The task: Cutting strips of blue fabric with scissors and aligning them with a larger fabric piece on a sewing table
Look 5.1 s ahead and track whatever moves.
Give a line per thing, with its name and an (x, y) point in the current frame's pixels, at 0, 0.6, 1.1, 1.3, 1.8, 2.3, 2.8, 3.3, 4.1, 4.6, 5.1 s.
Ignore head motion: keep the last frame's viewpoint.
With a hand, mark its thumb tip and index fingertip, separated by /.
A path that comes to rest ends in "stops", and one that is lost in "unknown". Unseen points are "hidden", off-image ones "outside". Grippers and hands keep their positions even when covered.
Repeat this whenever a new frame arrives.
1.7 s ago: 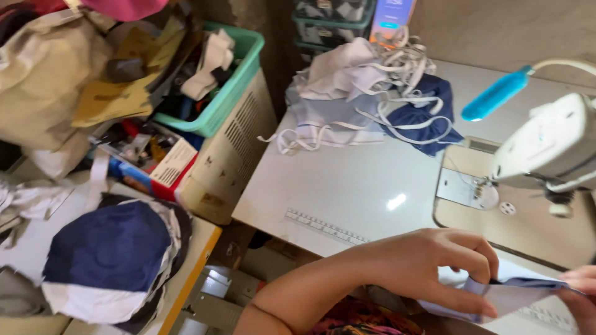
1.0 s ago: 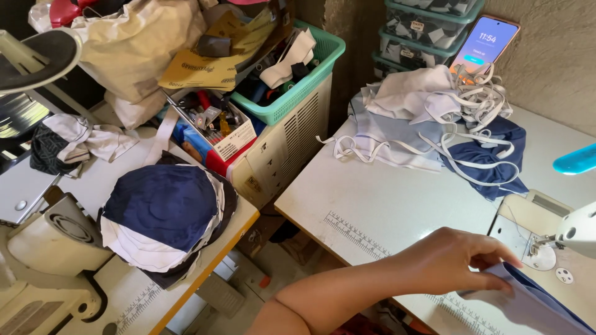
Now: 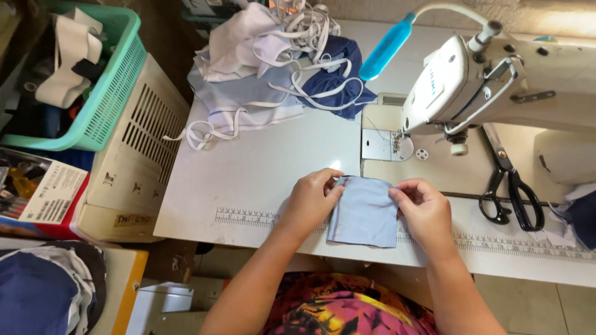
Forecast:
light blue fabric panel: (365, 212) (367, 213) (363, 217) (361, 220) (358, 226) (367, 234) (376, 254) (359, 247) (355, 204) stops
left hand: (340, 192)/(340, 177) (341, 183)/(342, 168) (345, 190)/(349, 179) (345, 193)/(350, 185) (346, 195)/(349, 190) (367, 233)/(358, 221) (358, 243)/(363, 234) (307, 237)/(325, 229) (333, 219)/(325, 185) (297, 228)/(297, 223) (297, 222)/(294, 223)
right hand: (393, 193)/(397, 190) (393, 192)/(399, 180) (370, 188)/(367, 176) (358, 188)/(356, 179) (358, 196)/(357, 189) (372, 221)/(378, 223) (403, 247)/(411, 251) (424, 243)/(412, 233) (383, 213)/(389, 185) (399, 223)/(399, 221) (398, 223)/(399, 220)

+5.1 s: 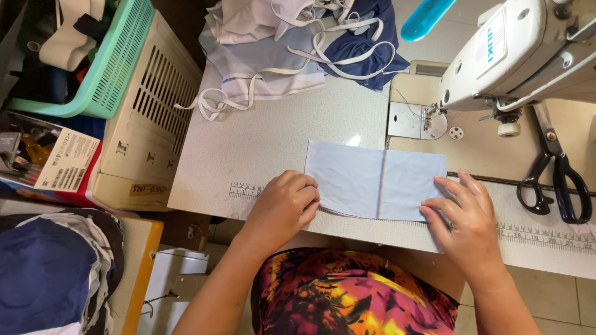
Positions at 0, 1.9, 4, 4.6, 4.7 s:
light blue fabric panel: (377, 183) (395, 183) stops
black tailor scissors: (554, 154) hidden (494, 250) (437, 270) (438, 269)
left hand: (316, 202)/(313, 203) outside (357, 157)/(360, 155) (359, 130)/(370, 117) (353, 134)/(370, 138)

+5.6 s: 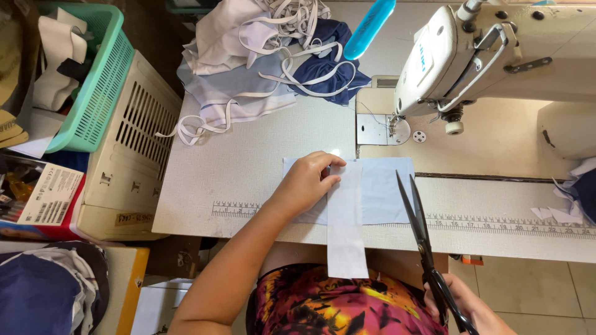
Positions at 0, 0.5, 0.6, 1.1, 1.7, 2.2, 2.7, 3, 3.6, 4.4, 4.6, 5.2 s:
black tailor scissors: (426, 253) (416, 256) (414, 255) (398, 259) (396, 255) (395, 252) (395, 251) (395, 252) (399, 245) (413, 249) (456, 270) (450, 244)
pale fabric strip: (346, 219) (350, 217) (350, 216) (345, 215) (349, 216) (349, 214) (348, 212) (346, 212) (346, 211) (346, 208) stops
left hand: (336, 180)/(343, 168) (335, 176)/(341, 164) (337, 176)/(341, 164) (340, 176)/(343, 162) (328, 168)/(345, 159) (329, 164)/(343, 160) (345, 185)/(349, 172) (345, 194)/(351, 172) (344, 194)/(347, 169) (338, 230)/(342, 184) (339, 239)/(341, 183) (339, 241)/(340, 183)
right hand: (456, 332)/(424, 290) (436, 328)/(421, 297) (434, 326)/(419, 296) (417, 317)/(421, 310) (417, 315)/(420, 307) (421, 308)/(423, 307) (445, 306)/(417, 304) (422, 303)/(417, 305) (430, 294)/(415, 297) (470, 303)/(422, 278) (532, 327)/(488, 306) (546, 266)/(499, 265)

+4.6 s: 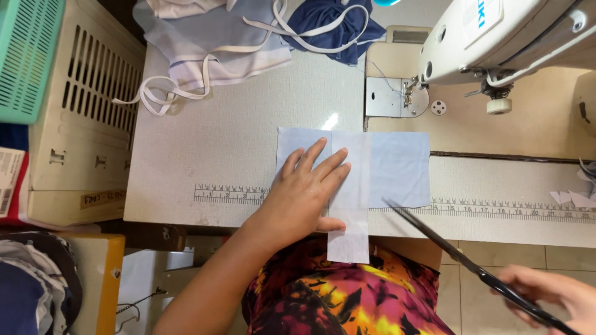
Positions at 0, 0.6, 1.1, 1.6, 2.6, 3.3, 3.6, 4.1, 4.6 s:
black tailor scissors: (461, 258) (459, 232) (447, 219) (447, 219) (431, 221) (429, 220) (440, 228) (415, 230) (388, 212)
pale fabric strip: (349, 197) (347, 195) (348, 193) (348, 193) (347, 189) (349, 182) (348, 177) (349, 179) (363, 177)
short pale fabric offcut: hidden hidden hidden hidden hidden (348, 244) (346, 244) (347, 235) (342, 234)
right hand: (542, 327)/(490, 293) (571, 269)/(508, 254) (530, 253)/(495, 235) (526, 251)/(500, 234) (507, 246)/(485, 234) (496, 253)/(485, 234) (526, 258)/(495, 244) (410, 288)/(414, 267) (369, 258)/(386, 247)

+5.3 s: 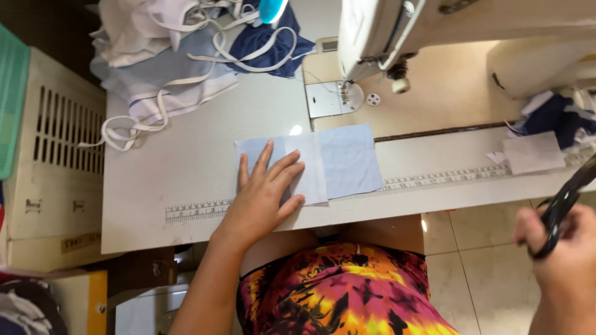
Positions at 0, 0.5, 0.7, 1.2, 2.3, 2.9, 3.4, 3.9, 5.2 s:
black tailor scissors: (570, 195) (401, 267) (383, 277) (369, 260) (368, 229) (366, 223) (365, 222) (355, 215) (409, 201)
pale fabric strip: (307, 170) (307, 170) (303, 166) (309, 169) (333, 136) (331, 138) (331, 140) (324, 154) (201, 133)
left hand: (301, 198)/(301, 167) (303, 204)/(302, 171) (301, 207)/(301, 188) (316, 200)/(310, 204) (322, 168)/(315, 144) (322, 170)/(313, 146) (323, 173)/(316, 146) (322, 184)/(316, 158) (197, 157)/(193, 134)
right hand: (519, 213)/(541, 212) (431, 316)/(414, 274) (422, 325)/(392, 283) (401, 300)/(381, 280) (382, 292)/(384, 276) (377, 282)/(381, 267) (382, 288)/(382, 267) (367, 276)/(369, 256) (437, 251)/(437, 222)

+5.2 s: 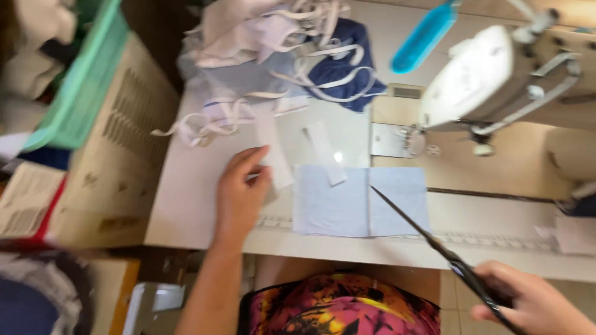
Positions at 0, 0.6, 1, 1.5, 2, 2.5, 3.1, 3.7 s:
black tailor scissors: (449, 256) (563, 204) (548, 192) (556, 191) stops
pale fabric strip: (273, 149) (355, 194) (366, 200) (359, 201) (359, 201) (358, 199) (361, 203) (367, 232)
narrow pale fabric strip: (326, 154) (326, 154) (326, 154) (330, 174) (298, 151) (304, 138) stops
left hand: (267, 171)/(268, 149) (345, 205)/(350, 189) (362, 214)/(365, 198) (330, 159)/(333, 143) (305, 127)/(310, 128) (371, 216)/(370, 187) (361, 201)/(366, 164) (351, 201)/(363, 193)
right hand: (470, 312)/(471, 283) (553, 246)/(589, 234) (553, 230)/(565, 207) (438, 217)/(434, 207) (405, 217)/(402, 206) (406, 215)/(402, 196) (387, 213)/(383, 192) (374, 258)/(384, 242)

